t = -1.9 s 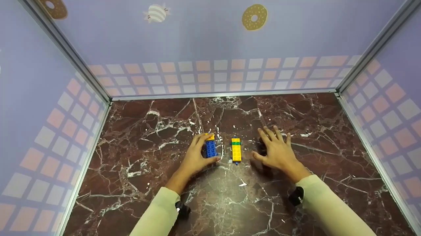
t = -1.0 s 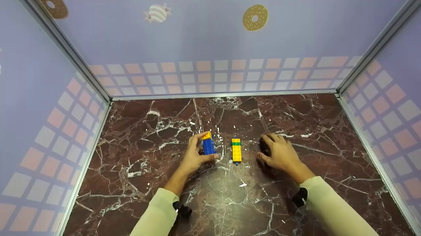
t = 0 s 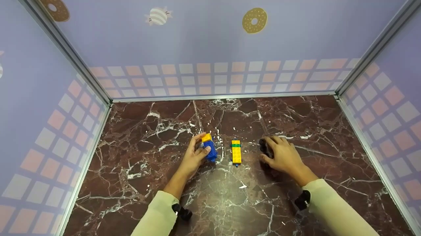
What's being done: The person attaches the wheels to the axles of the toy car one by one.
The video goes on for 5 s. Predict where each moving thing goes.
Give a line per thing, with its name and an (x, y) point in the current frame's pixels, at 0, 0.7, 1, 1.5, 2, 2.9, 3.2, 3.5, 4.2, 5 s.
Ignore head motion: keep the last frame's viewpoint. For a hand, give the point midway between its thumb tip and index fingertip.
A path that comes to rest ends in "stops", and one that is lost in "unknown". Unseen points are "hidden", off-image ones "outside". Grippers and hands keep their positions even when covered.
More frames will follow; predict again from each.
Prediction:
black toy wheel: hidden hidden hidden hidden (268, 164) (269, 161) (268, 159) (266, 158) (261, 153) (254, 151)
right hand: (260, 143) (262, 144) (262, 144) (263, 152) (262, 162) (265, 158) (263, 157) (261, 155) (256, 151) (250, 150)

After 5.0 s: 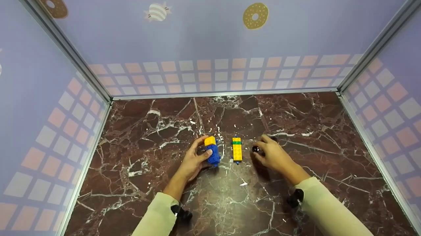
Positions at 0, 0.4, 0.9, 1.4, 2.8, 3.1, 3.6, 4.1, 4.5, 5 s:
blue and yellow toy car body: (212, 151) (212, 151) (213, 152) (215, 152) (219, 154) (220, 155) (220, 155) (222, 156) stops
black toy wheel: (255, 149) (253, 148) (249, 144) (243, 143) (230, 145) (229, 145) (229, 146) (230, 146) stops
left hand: (208, 141) (209, 141) (209, 142) (211, 143) (215, 145) (216, 145) (216, 146) (218, 146) (220, 145) (222, 144)
right hand: (251, 147) (248, 146) (244, 142) (238, 141) (226, 143) (225, 143) (225, 143) (225, 143) stops

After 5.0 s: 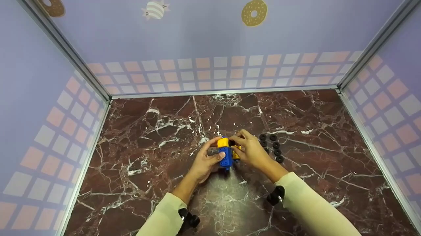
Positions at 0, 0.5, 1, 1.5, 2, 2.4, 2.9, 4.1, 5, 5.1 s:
blue and yellow toy car body: (224, 153) (225, 153) (225, 153) (225, 151) (226, 150) (226, 149) (227, 147) (220, 145) stops
black toy wheel: (232, 143) (232, 143) (232, 143) (232, 141) (232, 140) (232, 138) (233, 137) (226, 135) stops
left hand: (221, 143) (221, 143) (221, 142) (221, 141) (222, 140) (222, 139) (223, 136) (216, 135) stops
right hand: (227, 140) (228, 141) (228, 140) (228, 139) (228, 137) (228, 136) (233, 135) (263, 150) (273, 157) (273, 157)

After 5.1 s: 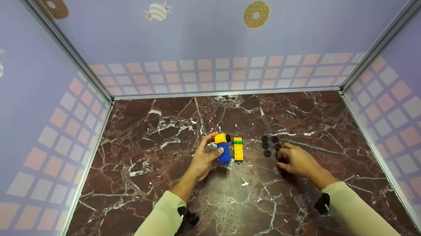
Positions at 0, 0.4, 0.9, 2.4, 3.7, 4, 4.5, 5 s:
black toy wheel: (282, 160) (282, 160) (282, 159) (276, 158) (257, 154) (254, 154) (247, 153) (241, 154)
right hand: (275, 159) (276, 159) (277, 159) (270, 155) (252, 152) (249, 152) (242, 150) (239, 152)

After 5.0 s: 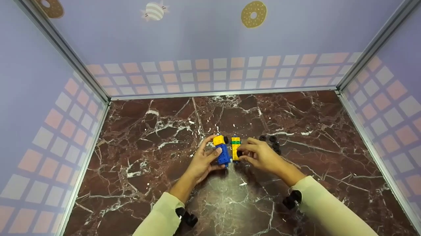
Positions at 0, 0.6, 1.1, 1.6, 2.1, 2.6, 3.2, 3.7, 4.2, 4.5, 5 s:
black toy wheel: (239, 153) (234, 156) (233, 157) stops
right hand: (237, 152) (230, 155) (229, 154) (227, 154) (228, 153) (228, 154) (228, 153) (228, 152) (227, 152) (227, 153) (225, 146)

